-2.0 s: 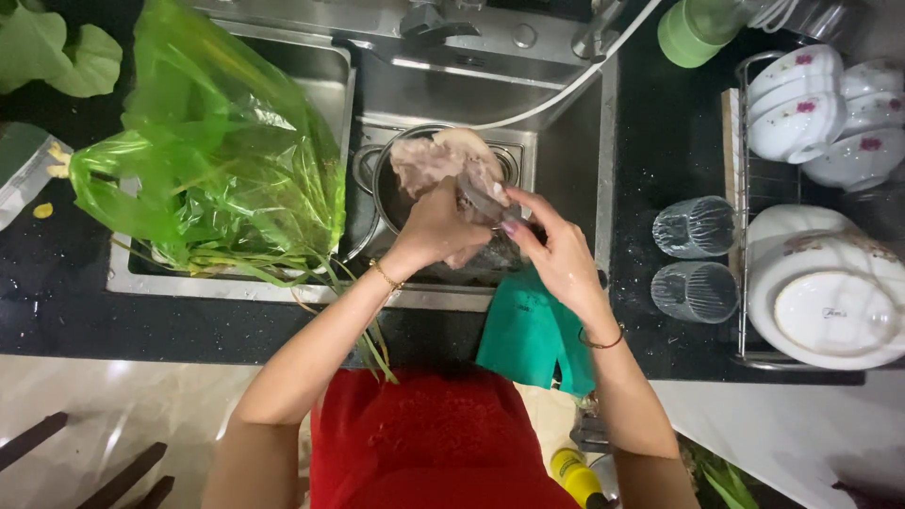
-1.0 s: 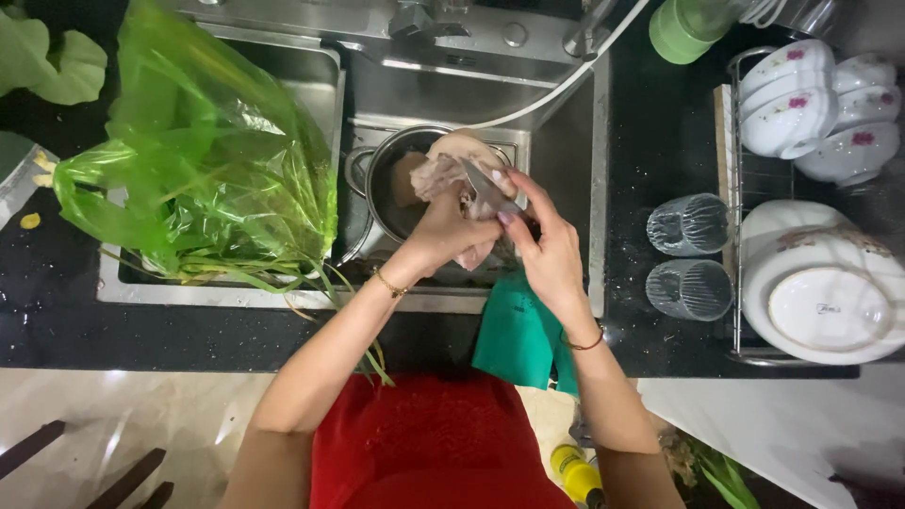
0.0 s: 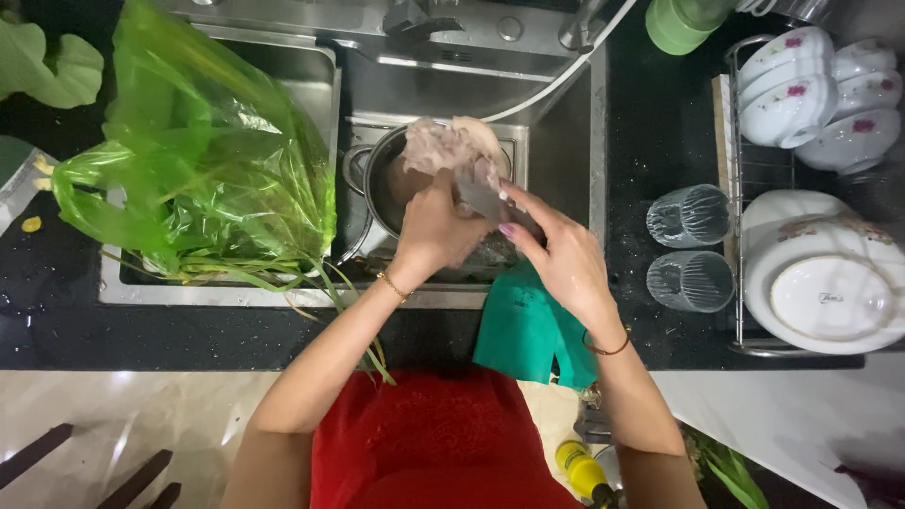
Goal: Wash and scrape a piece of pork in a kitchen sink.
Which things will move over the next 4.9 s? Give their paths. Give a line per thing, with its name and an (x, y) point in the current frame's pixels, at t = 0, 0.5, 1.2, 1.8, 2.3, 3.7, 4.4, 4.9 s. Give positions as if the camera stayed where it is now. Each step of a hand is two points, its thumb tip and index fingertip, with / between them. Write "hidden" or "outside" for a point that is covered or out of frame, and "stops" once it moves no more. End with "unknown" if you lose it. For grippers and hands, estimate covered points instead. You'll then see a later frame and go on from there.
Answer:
piece of pork with skin: (457, 161) (459, 170) (461, 177) (464, 181) (457, 176) (458, 182) (460, 172) (401, 169)
small knife with black handle: (498, 211) (500, 216) (498, 195) (522, 168) (540, 197) (503, 188) (546, 206) (483, 183)
left hand: (495, 223)/(457, 191) (486, 218)/(459, 194) (498, 221)/(465, 203) (494, 226)/(467, 206) (490, 215)/(472, 185) (496, 225)/(473, 201) (466, 210)/(470, 185) (436, 210)/(425, 171)
right hand: (506, 226)/(509, 183) (508, 235)/(510, 186) (500, 210)/(519, 190) (520, 187)/(524, 168) (538, 207)/(543, 171) (511, 213)/(514, 203) (546, 203)/(577, 192) (493, 201)/(474, 165)

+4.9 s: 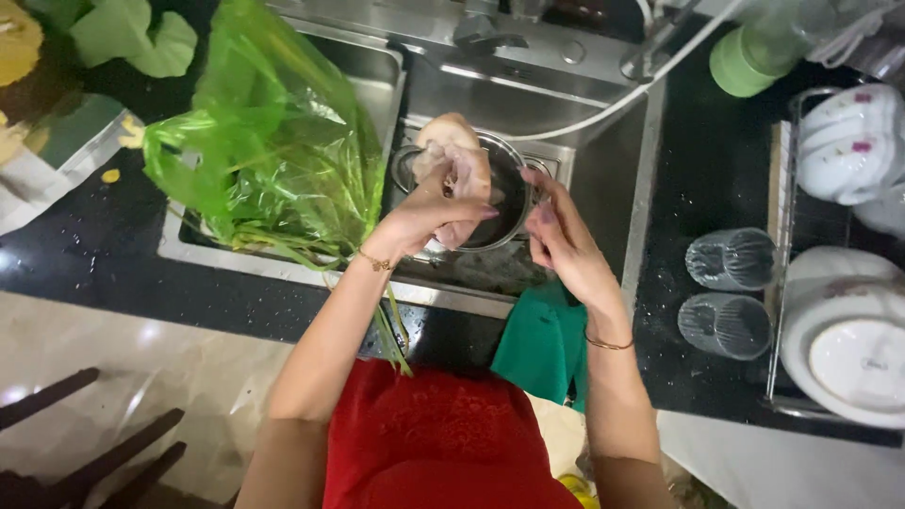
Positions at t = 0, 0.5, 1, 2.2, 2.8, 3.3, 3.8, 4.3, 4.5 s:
piece of pork with skin: (457, 167) (435, 159) (421, 161) (426, 151) (433, 154) (420, 149) (427, 151) (450, 164) (450, 165)
small knife with black handle: (534, 191) (471, 214) (455, 204) (468, 198) (481, 208) (494, 231) (443, 231) (476, 227) (483, 226)
left hand: (485, 210)/(479, 172) (456, 219)/(444, 162) (453, 218)/(454, 179) (411, 150)/(420, 137) (415, 152)/(431, 151) (400, 140)/(430, 143) (408, 153)/(433, 161) (433, 158)/(457, 166) (435, 161)/(455, 157)
right hand: (542, 208)/(528, 172) (482, 232)/(481, 151) (464, 220)/(457, 154) (483, 218)/(488, 209) (495, 230)/(500, 221) (506, 252)/(503, 239) (456, 246)/(454, 205) (483, 229)/(477, 235) (488, 218)/(478, 233)

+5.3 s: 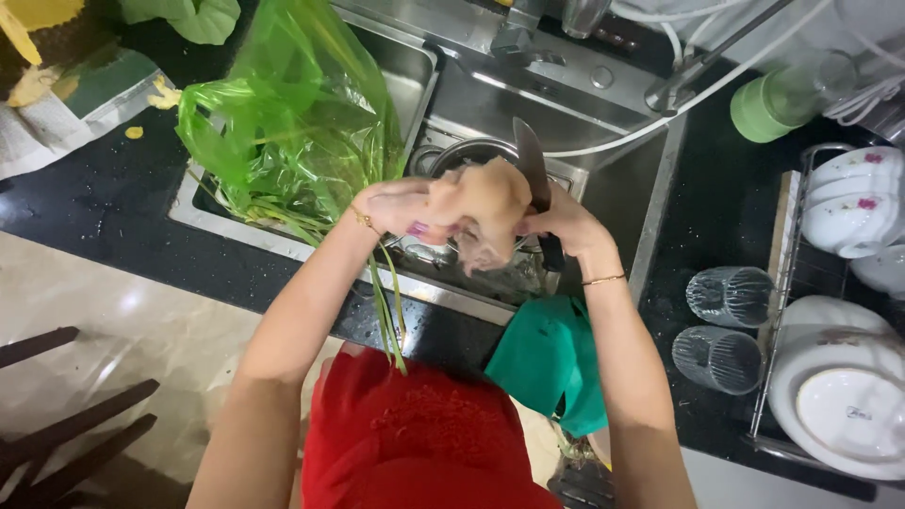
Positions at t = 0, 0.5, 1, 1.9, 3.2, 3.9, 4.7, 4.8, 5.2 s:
piece of pork with skin: (481, 206) (458, 197) (462, 188) (450, 181) (464, 163) (479, 161) (472, 176) stops
small knife with black handle: (537, 184) (526, 178) (513, 172) (485, 157) (458, 199) (488, 220) (519, 243) (521, 228) (493, 228)
left hand: (446, 225)/(458, 225) (424, 156)/(453, 184) (461, 181)/(478, 175) (430, 165)/(452, 148) (444, 195)/(433, 165) (453, 194)/(441, 169) (447, 192)/(438, 164) stops
right hand: (514, 230)/(508, 197) (487, 223)/(512, 195) (474, 210)/(496, 173) (482, 175)/(487, 135) (465, 214)/(498, 142) (487, 208)/(479, 169) (507, 198)/(503, 176) (512, 195)/(503, 173) (484, 214)/(494, 170)

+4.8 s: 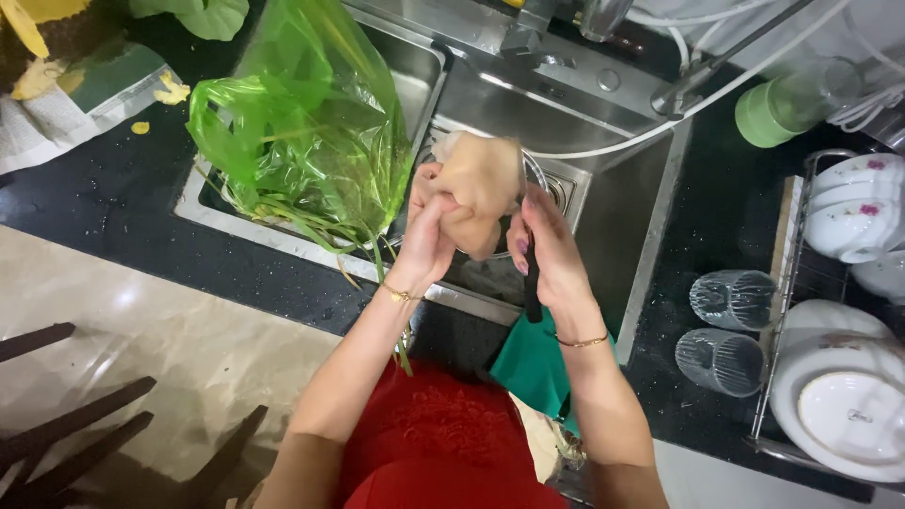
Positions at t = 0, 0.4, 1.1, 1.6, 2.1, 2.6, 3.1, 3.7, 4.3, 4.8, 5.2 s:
small knife with black handle: (527, 238) (500, 238) (482, 231) (540, 260) (494, 220) (535, 208) (485, 215) (524, 216) (530, 220) (526, 228) (537, 237)
left hand: (454, 200)/(445, 171) (452, 195)/(444, 166) (442, 187)/(453, 167) (448, 180)/(471, 175) (450, 187)/(472, 174) (460, 198)/(458, 166) (477, 210)/(478, 185) (486, 215)/(483, 195) (490, 215)/(488, 205) (490, 217)/(486, 209) (488, 222)/(483, 215)
right hand: (520, 205)/(511, 182) (492, 223)/(502, 179) (490, 236)/(501, 179) (520, 217)/(504, 222) (503, 236)/(510, 187) (539, 206)/(535, 216) (491, 231)/(521, 160) (516, 217)/(511, 172) (523, 211)/(510, 170) (513, 219)/(509, 165) (530, 208)/(508, 178)

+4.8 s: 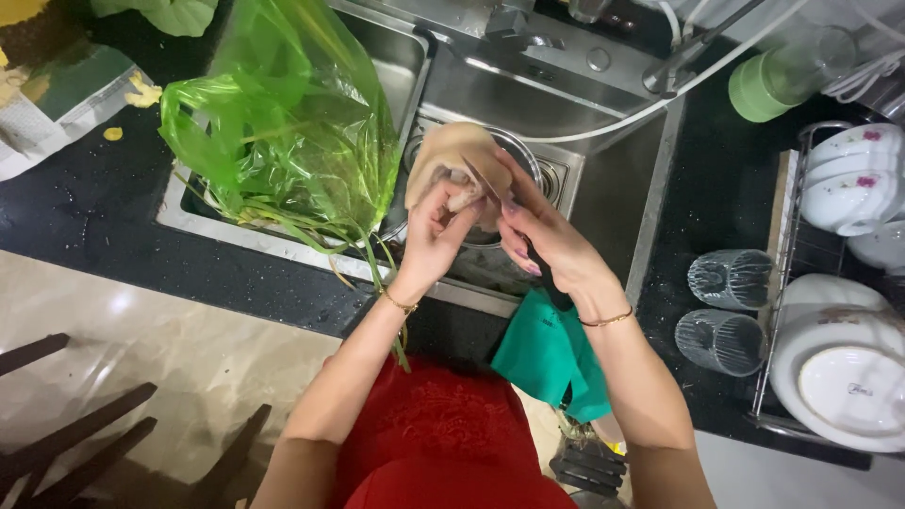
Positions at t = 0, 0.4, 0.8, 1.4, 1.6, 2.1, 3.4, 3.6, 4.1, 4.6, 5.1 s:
piece of pork with skin: (458, 167) (467, 177) (479, 195) (480, 189) (477, 203) (479, 191) (480, 186) (484, 187) (487, 185) (510, 188) (513, 196)
small knife with black handle: (513, 219) (526, 227) (526, 232) (490, 215) (524, 218) (490, 222) (528, 104) (522, 115) (524, 196) (499, 93) (598, 109)
metal faucet lever: (542, 41) (542, 41) (542, 41) (542, 41) (542, 41) (542, 41) (546, 63) (562, 70) stops
left hand: (477, 208)/(473, 201) (476, 213)/(470, 206) (466, 207)/(462, 196) (462, 206)/(454, 199) (453, 195)/(452, 188) (440, 176)/(455, 166) (452, 159)/(474, 158) (467, 164)/(479, 159) (468, 147)/(502, 159) (508, 163)/(510, 158) (498, 158)/(511, 175)
right hand: (500, 211)/(494, 154) (517, 198)/(494, 167) (511, 218)/(497, 172) (506, 222)/(494, 172) (517, 201)/(498, 174) (500, 235)/(517, 166) (532, 117)/(566, 54) (522, 130)/(557, 77) (502, 155)/(496, 134) (505, 89)/(508, 97) (560, 63)/(568, 78)

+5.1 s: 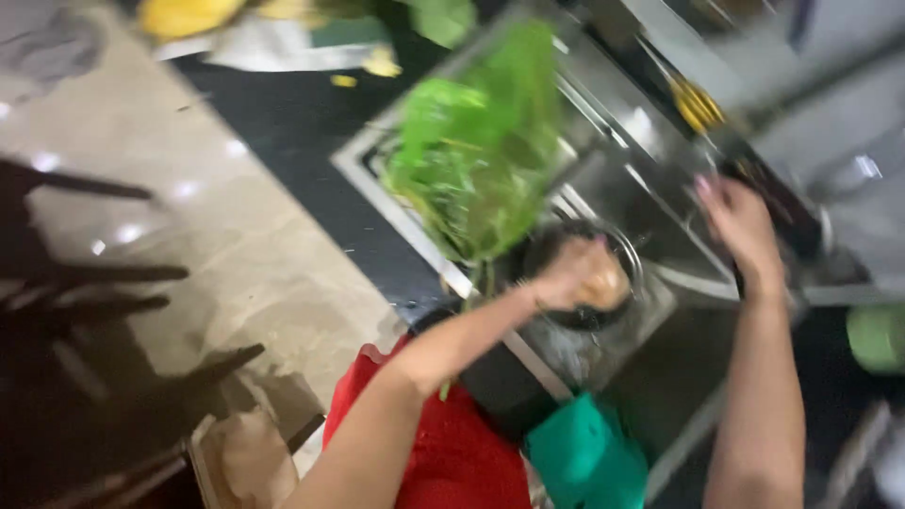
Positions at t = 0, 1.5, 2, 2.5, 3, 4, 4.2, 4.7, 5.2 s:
piece of pork with skin: (601, 283) (530, 402) (531, 419) (520, 408) (516, 395) (551, 378) (549, 376) (547, 382) (535, 370)
small knife with black handle: (721, 238) (530, 430) (536, 416) (528, 409) (585, 393) (590, 425) (593, 437) (559, 395) (586, 409)
left hand: (600, 243)/(606, 263) (512, 339)/(528, 345) (532, 347)/(548, 348) (518, 338)/(530, 350) (488, 326)/(509, 331) (553, 408)/(564, 357) (552, 392)/(554, 339) (551, 405)/(543, 342) (541, 379)/(536, 334)
right hand: (699, 184)/(699, 197) (537, 455)/(535, 385) (547, 436)/(540, 392) (532, 430)/(534, 382) (582, 401)/(570, 382) (556, 424)/(565, 412) (575, 429)/(589, 387) (564, 417)/(595, 360) (585, 412)/(595, 360)

